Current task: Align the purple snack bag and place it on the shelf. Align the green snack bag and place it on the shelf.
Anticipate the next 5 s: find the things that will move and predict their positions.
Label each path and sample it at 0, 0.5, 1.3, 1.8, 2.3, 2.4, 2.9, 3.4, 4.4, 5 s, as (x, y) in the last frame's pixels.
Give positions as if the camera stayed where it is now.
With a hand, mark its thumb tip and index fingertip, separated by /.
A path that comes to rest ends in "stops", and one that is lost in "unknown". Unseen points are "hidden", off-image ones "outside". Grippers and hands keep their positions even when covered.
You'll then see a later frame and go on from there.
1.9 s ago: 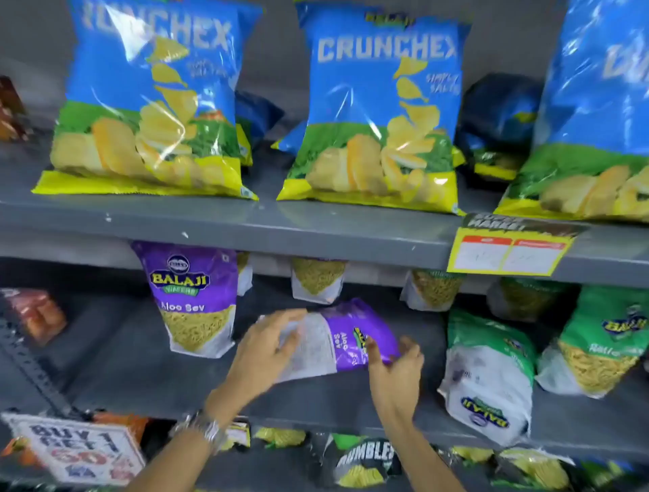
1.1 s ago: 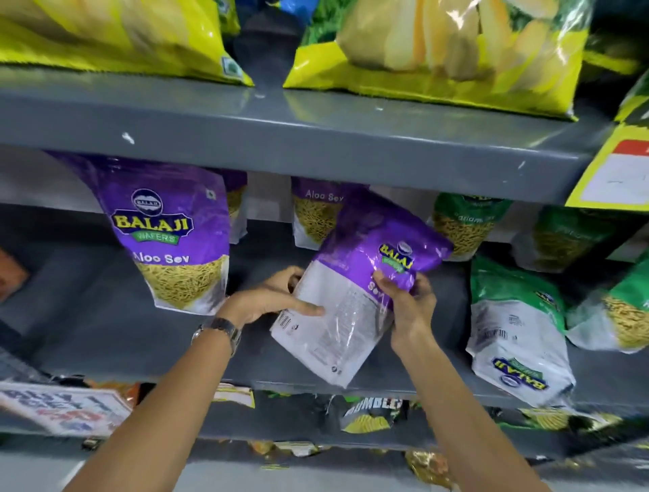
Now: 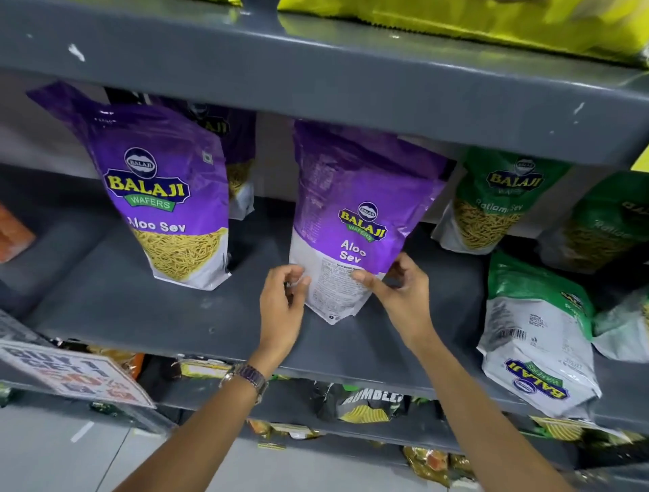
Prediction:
purple Aloo Sev snack bag: (357, 218) (340, 228) (341, 222) (344, 225) (335, 233) stops
green Ratlami Sev snack bag: (537, 335) (537, 335) (537, 335) (537, 335) (537, 335) (537, 335) (537, 332) (558, 278) (579, 269) (566, 268)
left hand: (307, 277)/(302, 268) (344, 306)/(309, 248) (316, 287)/(302, 253) (312, 286)/(302, 253) (345, 309)/(332, 288) (414, 322)/(415, 300) (534, 325)/(509, 331) (512, 313)/(502, 285) (569, 342)/(521, 276) (564, 330)/(523, 287)
right hand: (355, 272)/(370, 258) (335, 259)/(396, 217) (347, 271)/(388, 238) (346, 272)/(374, 236) (420, 269)/(449, 243) (506, 269)/(538, 251) (559, 341)/(565, 341) (568, 318)/(602, 294) (594, 302)/(599, 292) (578, 284)/(587, 282)

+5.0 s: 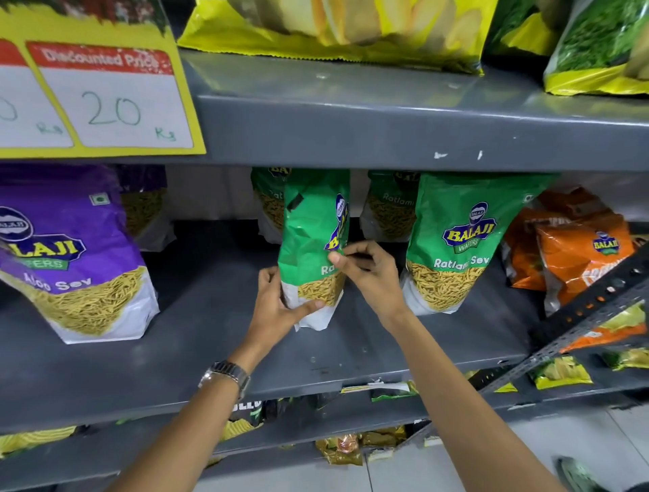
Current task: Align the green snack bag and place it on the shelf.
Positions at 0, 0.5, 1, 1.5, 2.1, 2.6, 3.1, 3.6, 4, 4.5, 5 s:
green Ratlami Sev snack bag: (314, 246) (317, 241) (317, 247) (315, 246) (322, 237) (322, 237) (322, 237) (322, 237) (322, 237) (332, 278) (333, 281)
green Ratlami Sev snack bag: (464, 241) (464, 241) (464, 241) (464, 241) (454, 235) (481, 261) (488, 269) (502, 272) stops
left hand: (326, 304)/(304, 270) (296, 301)/(286, 258) (304, 302)/(288, 262) (306, 301)/(279, 256) (452, 312)/(411, 270) (472, 345)/(436, 299) (476, 354)/(436, 299) (310, 303)/(236, 278) (301, 311)/(279, 274) (309, 355)/(286, 304) (307, 354)/(282, 306)
right hand: (325, 259)/(342, 255) (337, 285)/(347, 255) (327, 293)/(349, 262) (334, 295)/(352, 264) (447, 310)/(453, 270) (473, 337)/(474, 297) (478, 353)/(483, 304) (331, 331)/(365, 284) (328, 315)/(339, 274) (335, 355)/(351, 308) (337, 357)/(352, 311)

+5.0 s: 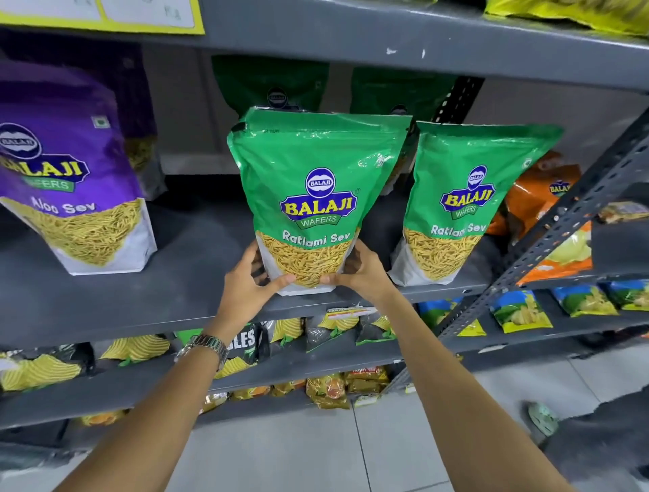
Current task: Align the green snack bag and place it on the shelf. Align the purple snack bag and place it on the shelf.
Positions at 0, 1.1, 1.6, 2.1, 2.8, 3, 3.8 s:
purple Aloo Sev snack bag: (69, 174) (81, 169) (70, 182) (54, 202) (26, 203) stops
green Ratlami Sev snack bag: (314, 201) (197, 215) stops
left hand: (294, 277)/(270, 238) (61, 257)/(12, 212) (50, 262)/(47, 236) (36, 290)/(32, 255) outside outside outside
right hand: (321, 280)/(334, 245) (103, 260)/(145, 220) (97, 271)/(141, 237) (88, 295)/(137, 259) outside outside outside

